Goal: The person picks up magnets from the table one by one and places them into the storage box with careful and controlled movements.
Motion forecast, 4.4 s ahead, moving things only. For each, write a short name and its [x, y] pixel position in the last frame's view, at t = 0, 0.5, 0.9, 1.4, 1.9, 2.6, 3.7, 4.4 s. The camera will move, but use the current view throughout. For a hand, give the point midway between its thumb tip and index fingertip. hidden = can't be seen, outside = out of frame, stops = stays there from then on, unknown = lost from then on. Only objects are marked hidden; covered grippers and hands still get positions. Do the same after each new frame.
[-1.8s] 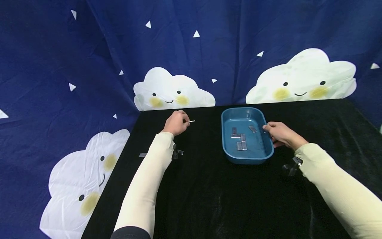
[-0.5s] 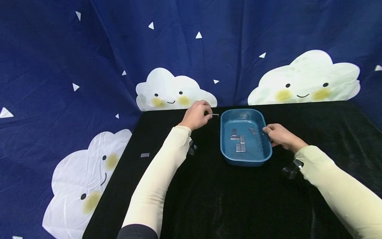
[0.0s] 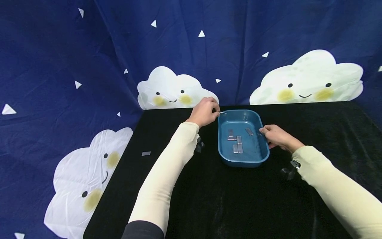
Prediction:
small silver rectangular magnet: [223, 113] [231, 112] [240, 113] [243, 114] [245, 116] [248, 129] hidden hidden
left hand: [220, 113] [229, 111] [236, 113] [242, 114] [244, 116] [243, 114] [214, 113] [192, 114]

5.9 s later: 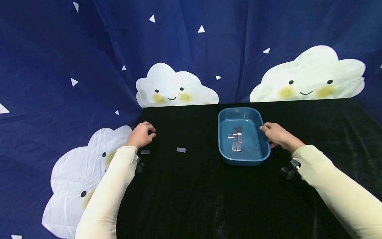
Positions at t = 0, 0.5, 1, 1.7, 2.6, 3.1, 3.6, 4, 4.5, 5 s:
small silver rectangular magnet: [146, 152] [146, 152] [146, 152] [146, 151] [146, 150] [145, 150] [149, 141] [153, 138] [164, 132] [179, 127]
left hand: [156, 134] [145, 143] [144, 150] [144, 152] [144, 154] [144, 153] [148, 144] [153, 141] [162, 136] [177, 130]

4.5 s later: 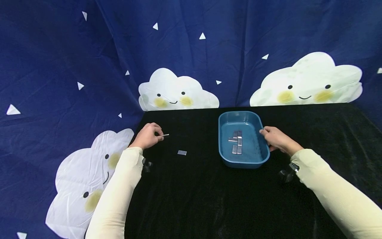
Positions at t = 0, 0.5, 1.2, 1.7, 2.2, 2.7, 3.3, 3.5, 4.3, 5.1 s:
small silver rectangular magnet: [165, 135] [180, 129] [197, 124] [213, 124] [229, 125] [243, 127] [248, 129] [250, 129] [243, 139] [243, 139]
left hand: [164, 138] [179, 132] [196, 126] [211, 125] [228, 124] [241, 126] [248, 127] [249, 128] [244, 126] [219, 122]

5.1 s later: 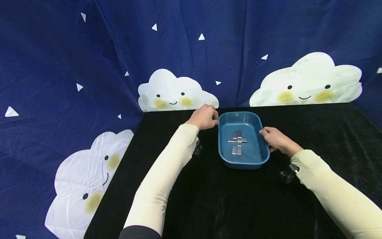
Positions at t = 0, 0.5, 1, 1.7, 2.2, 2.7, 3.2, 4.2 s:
small silver rectangular magnet: [181, 153] [181, 153] [181, 153] [181, 153] [183, 153] [183, 152] [182, 153] [187, 135]
left hand: [218, 123] [194, 132] [180, 143] [181, 152] [182, 153] [181, 154] [181, 155] [186, 139]

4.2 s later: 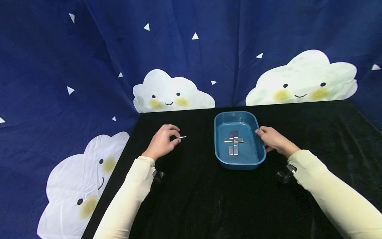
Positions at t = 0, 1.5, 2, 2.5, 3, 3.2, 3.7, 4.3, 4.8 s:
small silver rectangular magnet: [182, 137] [220, 121] [235, 122] [247, 127] [247, 133] [248, 136] [247, 139] hidden hidden
left hand: [182, 140] [218, 121] [233, 122] [245, 126] [248, 132] [249, 133] [250, 136] [241, 131] [221, 123]

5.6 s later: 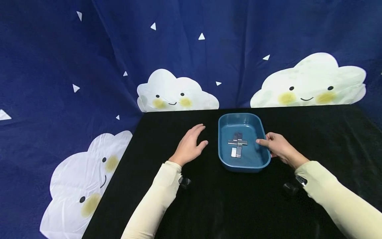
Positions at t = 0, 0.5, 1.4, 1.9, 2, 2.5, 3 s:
blue plastic storage box: [244, 142] [243, 142] [241, 141] [236, 136] [235, 135] [233, 126] [231, 120]
left hand: [207, 133] [202, 140] unknown
right hand: [260, 141] [260, 140] [261, 138] [256, 132] [255, 131] [253, 123] [250, 116]

